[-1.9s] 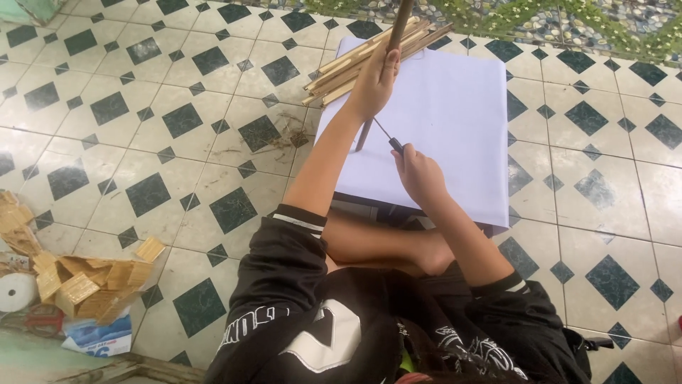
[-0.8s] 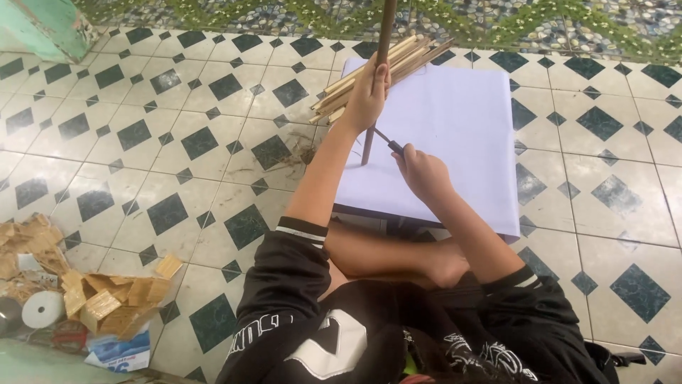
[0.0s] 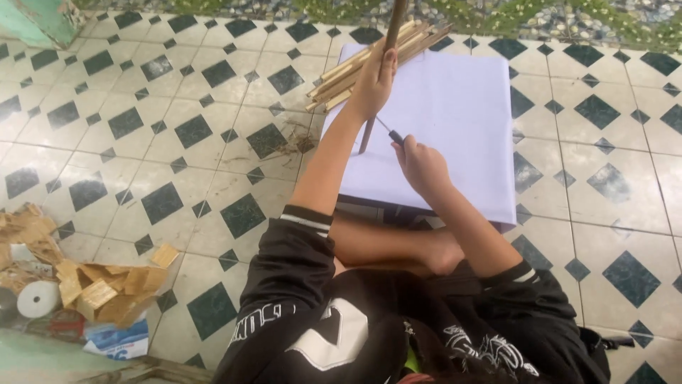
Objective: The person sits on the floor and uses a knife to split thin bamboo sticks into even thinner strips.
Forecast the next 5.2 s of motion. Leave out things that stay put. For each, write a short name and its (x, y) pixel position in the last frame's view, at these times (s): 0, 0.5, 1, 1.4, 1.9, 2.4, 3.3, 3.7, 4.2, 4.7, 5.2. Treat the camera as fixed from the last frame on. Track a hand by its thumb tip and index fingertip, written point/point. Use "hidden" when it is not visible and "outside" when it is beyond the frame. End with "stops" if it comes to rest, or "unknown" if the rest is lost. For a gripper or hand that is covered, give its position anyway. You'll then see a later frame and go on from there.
brown bamboo strip: (387, 58) (388, 59) (390, 66) (386, 70) (392, 70) (401, 71) (395, 70) (395, 73) (395, 75) (394, 75) (388, 69)
black-handled knife: (390, 132) (392, 132) (390, 137) (391, 129) (398, 138) (397, 144) (395, 143) (396, 147) (393, 146) (394, 140) (387, 171)
left hand: (392, 51)/(402, 55) (393, 53)/(402, 58) (396, 58)/(405, 63) (393, 59)/(401, 63) (399, 63)/(408, 50) (406, 67)/(412, 64) (401, 65)/(405, 68) (403, 68)/(406, 70) (404, 70)/(405, 73) (403, 70)/(405, 70) (395, 65)/(400, 68)
right hand: (397, 146)/(413, 154) (397, 144)/(413, 153) (395, 149)/(410, 158) (397, 141)/(414, 150) (403, 147)/(418, 156) (403, 154)/(419, 165) (400, 155)/(416, 164) (402, 155)/(417, 164) (400, 158)/(414, 165) (398, 156)/(414, 163) (395, 177)/(409, 182)

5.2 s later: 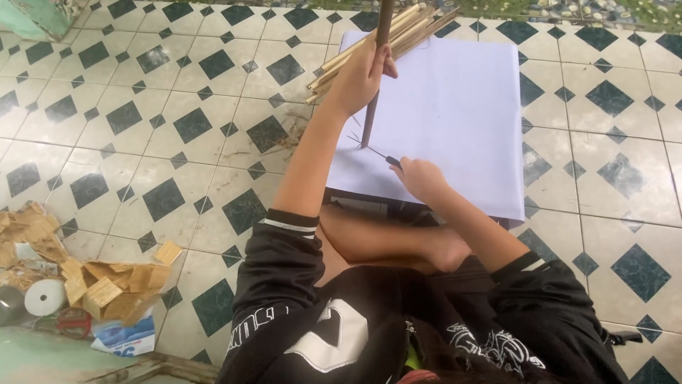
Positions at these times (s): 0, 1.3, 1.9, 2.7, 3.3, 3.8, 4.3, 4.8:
brown bamboo strip: (379, 51) (361, 47) (362, 45) (367, 57) (366, 56) (386, 61) (361, 67) (353, 62)
black-handled knife: (386, 158) (413, 162) (376, 138) (377, 136) (376, 157) (377, 151) (373, 143) (375, 154)
left hand: (386, 46)/(393, 49) (354, 41)/(370, 67) (356, 45)/(374, 66) (365, 59)/(379, 70) (368, 62)/(382, 70) (382, 66)/(394, 76) (352, 68)/(371, 82) (341, 60)/(363, 82)
right hand: (394, 163)/(410, 168) (419, 179)/(417, 194) (381, 155)/(376, 173) (377, 159)/(378, 171) (377, 170)/(382, 183) (379, 168)/(380, 183) (376, 162)/(377, 178) (377, 172)/(381, 188)

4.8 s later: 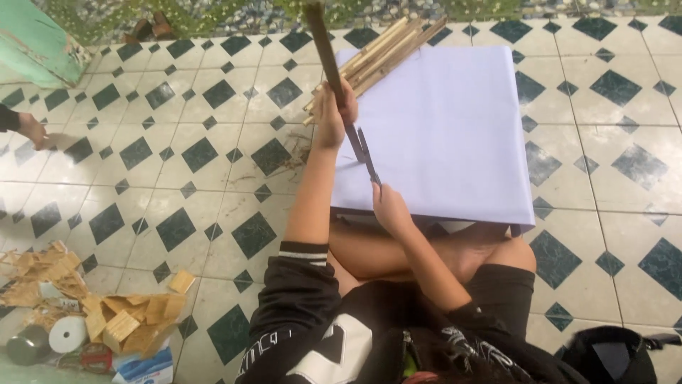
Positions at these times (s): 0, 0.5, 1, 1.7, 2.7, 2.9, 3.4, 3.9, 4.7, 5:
brown bamboo strip: (336, 83) (332, 82) (369, 84) (324, 87) (344, 95) (337, 95) (342, 96) (305, 101) (310, 101) (310, 96)
black-handled knife: (370, 166) (365, 156) (369, 162) (360, 160) (359, 176) (356, 171) (353, 188) (349, 178) (353, 181) (363, 184)
left hand: (324, 83)/(348, 100) (319, 83)/(343, 97) (357, 84)/(373, 108) (343, 80)/(343, 103) (348, 62)/(351, 69) (342, 63)/(345, 70) (344, 67)/(353, 74) (297, 80)/(307, 80) (305, 78)/(310, 80) (306, 77)/(311, 80)
right hand: (373, 183)/(379, 199) (369, 178)/(372, 193) (375, 180)/(378, 196) (367, 182)/(369, 195) (363, 193)/(362, 208) (358, 189)/(355, 202) (351, 203)/(351, 216) (340, 203)/(341, 210) (350, 206)/(354, 215) (360, 209)/(362, 217)

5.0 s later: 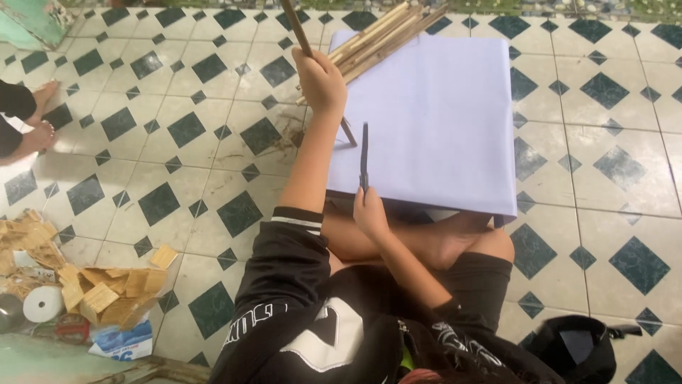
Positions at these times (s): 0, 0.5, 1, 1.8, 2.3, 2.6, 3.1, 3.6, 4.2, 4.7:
brown bamboo strip: (317, 70) (309, 68) (316, 72) (326, 75) (320, 67) (317, 69) (331, 70) (323, 69) (342, 69) (320, 65)
black-handled knife: (363, 166) (357, 163) (361, 169) (368, 151) (368, 158) (370, 158) (367, 157) (368, 166) (367, 150) (371, 158)
left hand: (314, 50)/(319, 54) (308, 51)/(313, 53) (312, 51)/(321, 56) (347, 86)/(334, 97) (339, 78)/(328, 87) (337, 79)/(328, 86) (350, 81)/(339, 89) (344, 78)/(333, 89) (358, 80)/(350, 84) (340, 76)/(331, 82)
right hand: (358, 192)/(360, 200) (353, 182)/(355, 193) (358, 185)/(355, 194) (371, 169)/(376, 184) (372, 177)/(380, 191) (372, 175)/(379, 188) (370, 177)/(376, 190) (369, 180)/(373, 191) (369, 169)/(375, 182) (374, 172)/(379, 188)

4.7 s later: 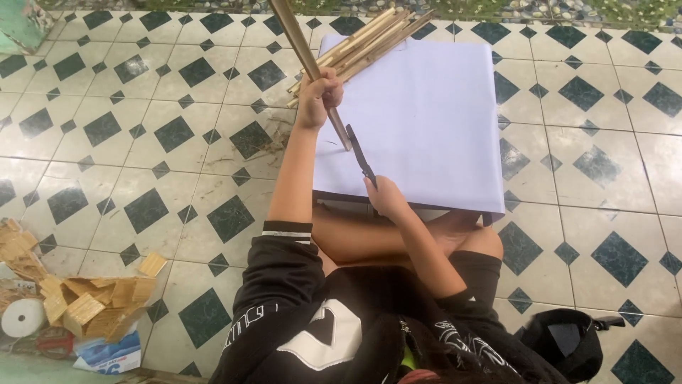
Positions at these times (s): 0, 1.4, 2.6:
brown bamboo strip: (313, 73) (325, 67) (334, 71)
black-handled knife: (363, 164) (369, 160) (357, 125)
left hand: (333, 84)/(325, 90) (349, 72)/(338, 90) outside/(322, 31)
right hand: (367, 178)/(371, 193) (374, 174)/(372, 187) (360, 143)/(358, 154)

